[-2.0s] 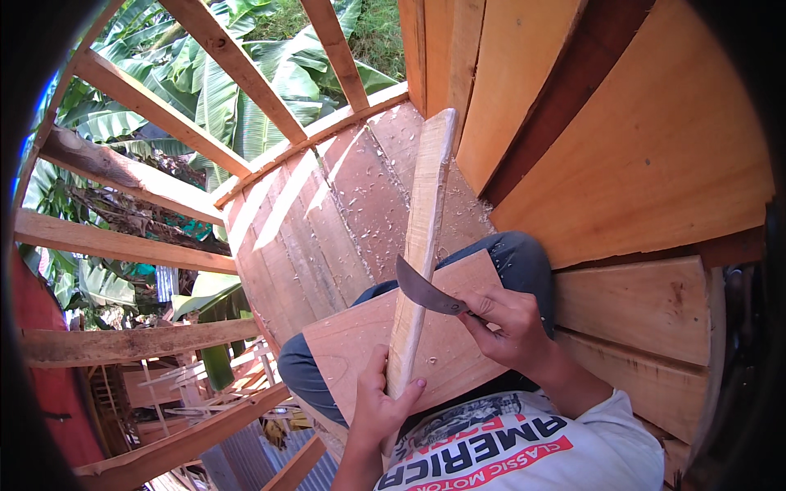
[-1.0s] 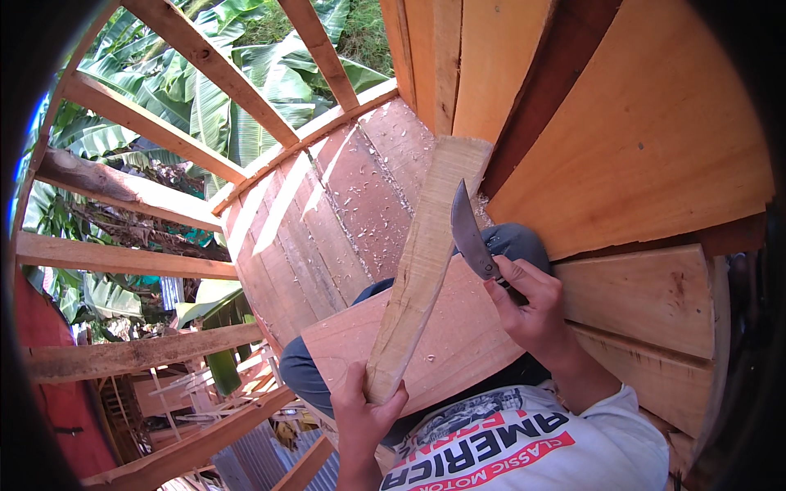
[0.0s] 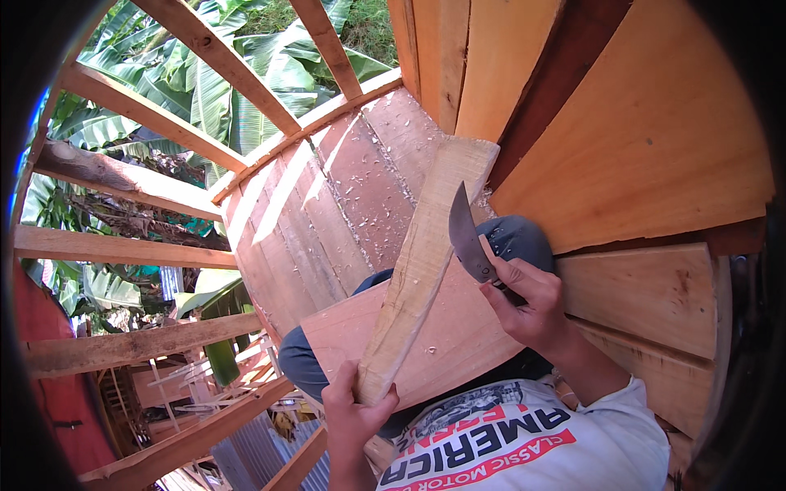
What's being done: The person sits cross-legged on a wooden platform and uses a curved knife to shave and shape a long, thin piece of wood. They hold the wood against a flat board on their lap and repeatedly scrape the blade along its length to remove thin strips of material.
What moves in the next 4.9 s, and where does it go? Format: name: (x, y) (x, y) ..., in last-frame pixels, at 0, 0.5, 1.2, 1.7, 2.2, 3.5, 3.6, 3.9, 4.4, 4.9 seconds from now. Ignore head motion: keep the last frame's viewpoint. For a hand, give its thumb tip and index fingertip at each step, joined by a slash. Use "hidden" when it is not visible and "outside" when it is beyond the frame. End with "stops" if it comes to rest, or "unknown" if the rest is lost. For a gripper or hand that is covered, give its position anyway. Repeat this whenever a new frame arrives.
long pale piece of wood: (421, 270) (423, 276) (425, 279) (426, 288) (429, 288) stops
curved knife: (473, 255) (470, 262) (468, 267) (467, 274) (492, 250) (511, 233) (466, 276) (456, 287) (440, 306) (465, 265)
right hand: (490, 279)/(490, 255) (490, 282)/(488, 261) (480, 291)/(476, 275) (484, 302)/(478, 285) (493, 288)/(488, 271) (491, 285)/(486, 267) (487, 289)/(481, 272) (482, 294)/(475, 276) (471, 309)/(461, 297) (477, 290)/(470, 271)

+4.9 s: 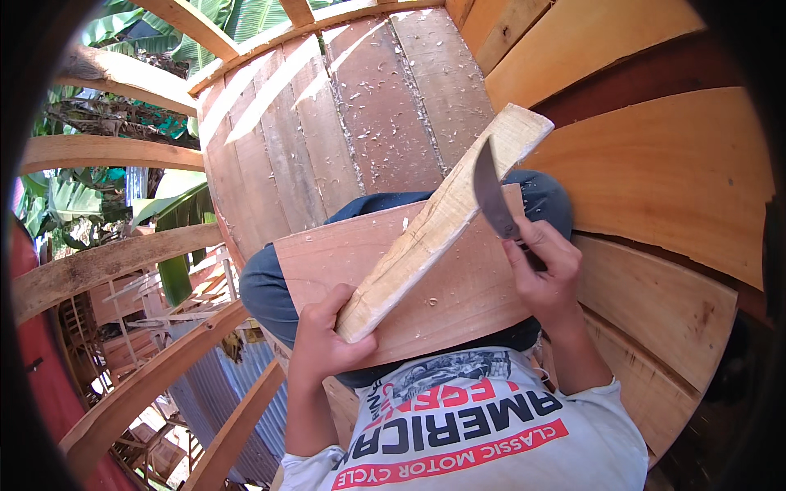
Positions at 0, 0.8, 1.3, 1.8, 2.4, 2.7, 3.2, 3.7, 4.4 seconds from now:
long pale piece of wood: (442, 221) (428, 207) (435, 203) (432, 209) (436, 206) (439, 215) (435, 205) (442, 205) (436, 210)
curved knife: (499, 214) (450, 250) (438, 270) (454, 246) (465, 243) (517, 198) (465, 239) (509, 213) (534, 191)
left hand: (370, 331)/(358, 302) (370, 322)/(356, 298) (394, 325)/(379, 299) (401, 332)/(388, 312) (403, 327)/(388, 309) (401, 333)/(387, 314) (401, 329)/(389, 304) stops
right hand: (504, 246)/(504, 222) (476, 275)/(473, 250) (466, 293)/(464, 260) (466, 264)/(494, 262) (473, 259)/(504, 259) (514, 221)/(541, 236) (474, 253)/(506, 250) (513, 229)/(544, 242) (528, 214)/(556, 232)

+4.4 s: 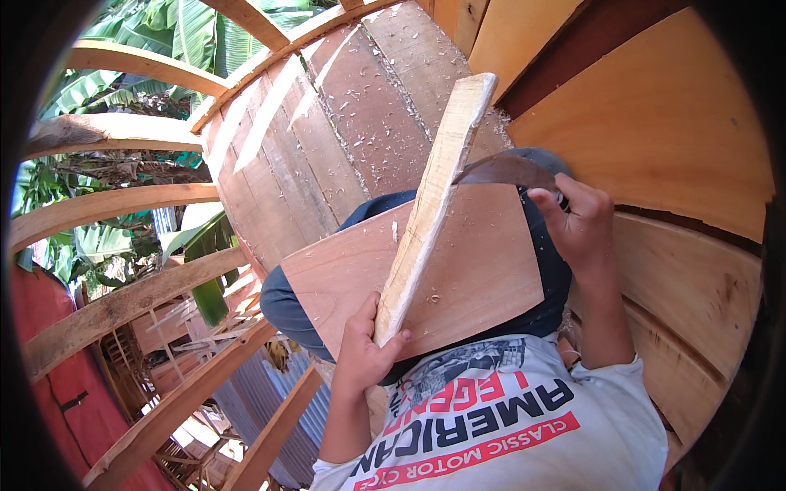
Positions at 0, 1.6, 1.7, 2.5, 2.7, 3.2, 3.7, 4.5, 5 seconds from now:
long pale piece of wood: (431, 206) (433, 210) (436, 212) (432, 212) (448, 220) (434, 216) (431, 208) (446, 211) (450, 217)
curved knife: (523, 172) (492, 192) (508, 170) (453, 246) (497, 177) (456, 248) (451, 250) (464, 229) (490, 175)
left hand: (408, 333)/(397, 306) (411, 333)/(395, 307) (410, 335)/(395, 309) (408, 338)/(394, 313) (411, 339)/(398, 312) (410, 336)/(392, 319) (413, 330)/(393, 316) (417, 328)/(393, 316) (423, 328)/(399, 313)
right hand: (519, 197)/(556, 212) (500, 203)/(534, 210) (510, 196)/(543, 206) (471, 243)/(515, 242) (493, 205)/(531, 213) (475, 234)/(511, 234) (477, 236)/(505, 232) (479, 228)/(515, 229) (489, 212)/(516, 215)

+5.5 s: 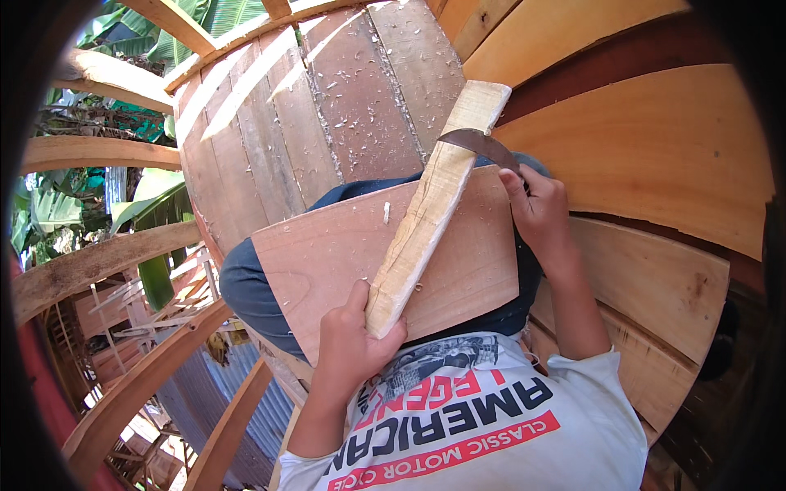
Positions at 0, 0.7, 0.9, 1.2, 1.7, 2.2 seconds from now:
long pale piece of wood: (434, 207) (434, 207) (436, 211) (424, 208) (420, 198) (420, 198)
curved knife: (493, 150) (454, 223) (449, 249) (426, 260) (453, 194) (473, 184)
left hand: (397, 324)/(373, 305) (391, 328)/(373, 308) (390, 331)/(375, 305) (390, 329)/(375, 298) (384, 331)/(374, 299) (375, 344)/(369, 303)
right hand: (491, 183)/(517, 196) (469, 224)/(494, 223) (471, 235)/(498, 229) (454, 235)/(481, 228) (484, 181)/(505, 197) (477, 245)/(480, 233)

